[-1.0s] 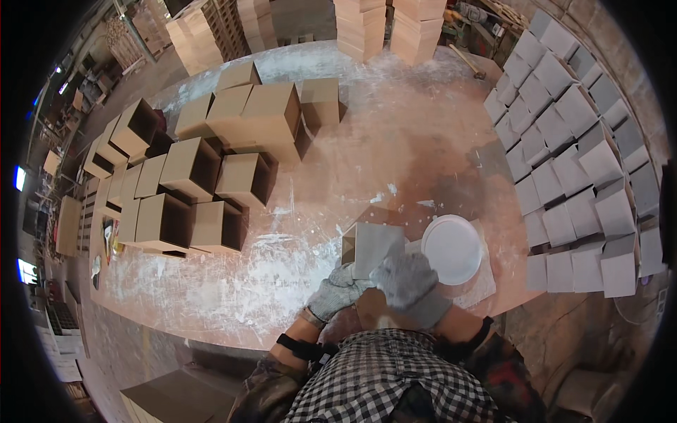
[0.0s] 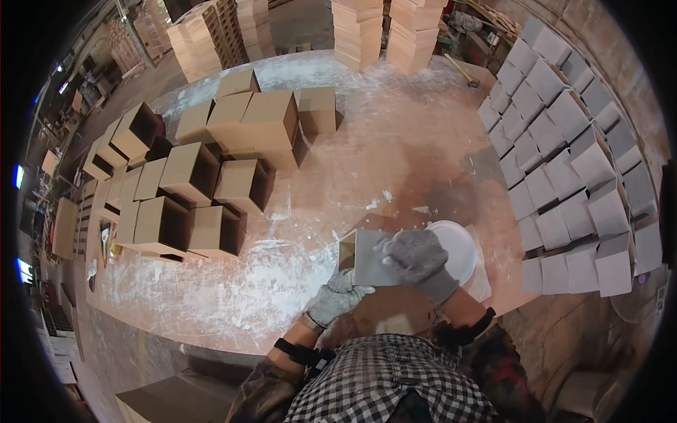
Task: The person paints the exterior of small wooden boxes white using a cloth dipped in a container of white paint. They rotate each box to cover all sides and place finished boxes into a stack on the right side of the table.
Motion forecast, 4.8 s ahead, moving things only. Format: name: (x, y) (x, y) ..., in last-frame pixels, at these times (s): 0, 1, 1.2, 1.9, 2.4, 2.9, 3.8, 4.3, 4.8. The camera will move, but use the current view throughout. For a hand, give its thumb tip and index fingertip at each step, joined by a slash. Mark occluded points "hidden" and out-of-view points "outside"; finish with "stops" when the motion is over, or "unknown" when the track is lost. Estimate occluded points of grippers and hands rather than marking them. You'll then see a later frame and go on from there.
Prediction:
small white-painted wooden box: (369, 257) (358, 255) (367, 247) (351, 259) (336, 259) (346, 256) (352, 273) (338, 250) (335, 256)
small paint-soaked cloth: (385, 250) (372, 305) (369, 317) (422, 276) (402, 259) (377, 237) (347, 251) (389, 302) (410, 300)
left hand: (371, 289)/(372, 274) (376, 287)/(377, 274) (368, 277)/(370, 266) (321, 271)/(326, 257) (319, 255)/(328, 244) (333, 249)/(341, 244) (330, 249)/(335, 246) (312, 231)/(323, 226) (316, 234)/(331, 230)
right hand: (387, 262)/(384, 252) (374, 247)/(375, 243) (381, 312)/(377, 308) (424, 286)/(427, 279) (387, 302)/(383, 295) (391, 261)/(386, 245) (369, 275)/(364, 262) (399, 319)/(395, 310) (420, 299)/(413, 291)

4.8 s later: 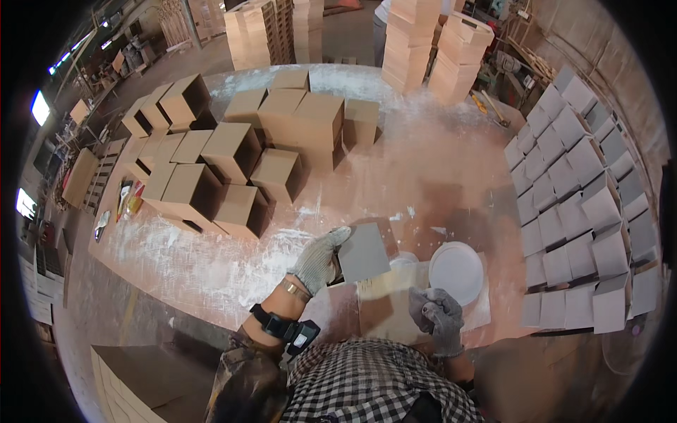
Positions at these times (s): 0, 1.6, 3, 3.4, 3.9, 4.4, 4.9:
small white-painted wooden box: (359, 253) (379, 264) (376, 265) (377, 258) (413, 283) (479, 209) (581, 116)
small paint-soaked cloth: (419, 307) (399, 259) (409, 285) (432, 318) (454, 332) (482, 324) hidden
left hand: (346, 229)/(359, 228) (374, 297)/(378, 285) (336, 294)/(333, 277) (371, 291)/(368, 279) (372, 317)/(376, 303) (459, 244)/(449, 197) (584, 131)/(578, 114)
right hand: (429, 308)/(423, 298) (406, 257)/(412, 257) (413, 290)/(415, 286) (435, 320)/(438, 320) (460, 332)/(461, 334) (483, 329)/(483, 331) (506, 364)/(504, 361)

